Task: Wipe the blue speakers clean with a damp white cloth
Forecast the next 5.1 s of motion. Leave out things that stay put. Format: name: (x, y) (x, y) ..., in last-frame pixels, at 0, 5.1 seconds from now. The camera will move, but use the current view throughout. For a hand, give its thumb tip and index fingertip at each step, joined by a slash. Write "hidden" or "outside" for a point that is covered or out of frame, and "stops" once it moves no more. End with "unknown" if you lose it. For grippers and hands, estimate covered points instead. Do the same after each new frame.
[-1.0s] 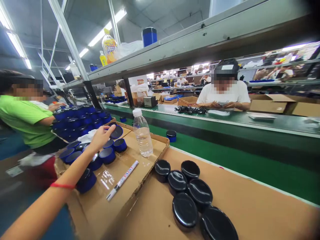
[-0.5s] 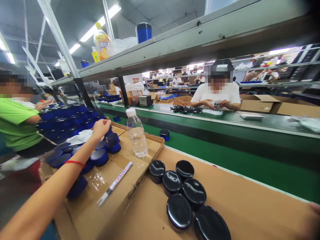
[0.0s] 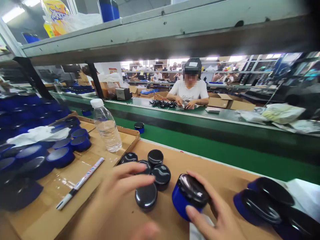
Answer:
white cloth: (200, 230) (205, 237)
blue speaker with black top: (190, 196) (180, 170)
left hand: (164, 230)/(162, 180) (184, 180)/(179, 162)
right hand: (188, 203)/(187, 175) outside/(205, 229)

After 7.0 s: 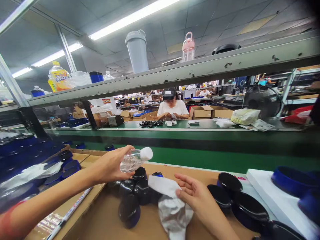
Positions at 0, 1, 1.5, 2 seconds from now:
clear plastic water bottle: (133, 161) (139, 159) (121, 145) (90, 154)
white cloth: (173, 207) (177, 207) (176, 201) (185, 193)
left hand: (131, 171)/(134, 154) (136, 171)/(149, 155) (126, 150)/(125, 137) (96, 149)/(88, 137)
right hand: (176, 188)/(173, 178) (180, 176)/(174, 180) (183, 173)/(176, 177) (195, 168)/(191, 166)

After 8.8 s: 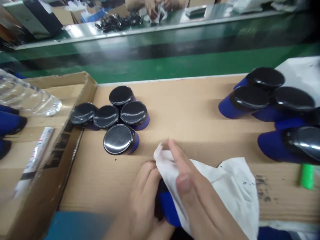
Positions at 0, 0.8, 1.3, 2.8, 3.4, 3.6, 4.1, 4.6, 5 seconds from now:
white cloth: (220, 190) (212, 147) (205, 112) (203, 116) (198, 102) (199, 101) (199, 122) (199, 143) (199, 159)
blue speaker with black top: (169, 203) hidden (184, 119) (193, 117) (195, 118) (200, 122) (228, 108) (213, 114) (196, 116)
left hand: (170, 193)/(177, 166) (171, 188)/(196, 177) unknown

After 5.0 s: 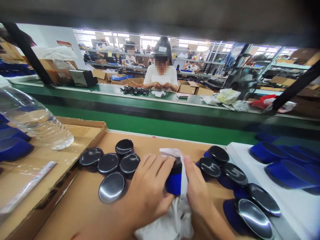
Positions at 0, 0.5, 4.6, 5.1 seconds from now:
white cloth: (173, 217) (166, 227) (150, 188) (150, 188)
blue speaker with black top: (174, 177) (179, 179) (175, 160) (173, 163)
left hand: (166, 184)/(177, 162) (175, 188)/(180, 161) (167, 159)/(167, 139) (176, 178)/(167, 144)

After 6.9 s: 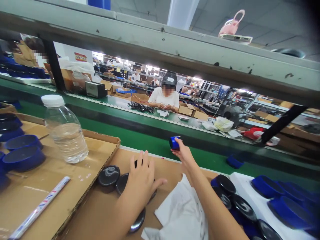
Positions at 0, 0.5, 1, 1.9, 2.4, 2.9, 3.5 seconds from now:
blue speaker with black top: (183, 172) (181, 165) (180, 166) (175, 146) stops
blue speaker with black top: (151, 190) (151, 190) (151, 190) (151, 184) (197, 190) (195, 197) (198, 193)
left hand: (163, 179)/(152, 160) (183, 188)/(168, 144) (174, 181)/(170, 146) (157, 200)/(158, 175) (183, 172)/(195, 177) (198, 197)/(197, 175) (191, 186)/(195, 171)

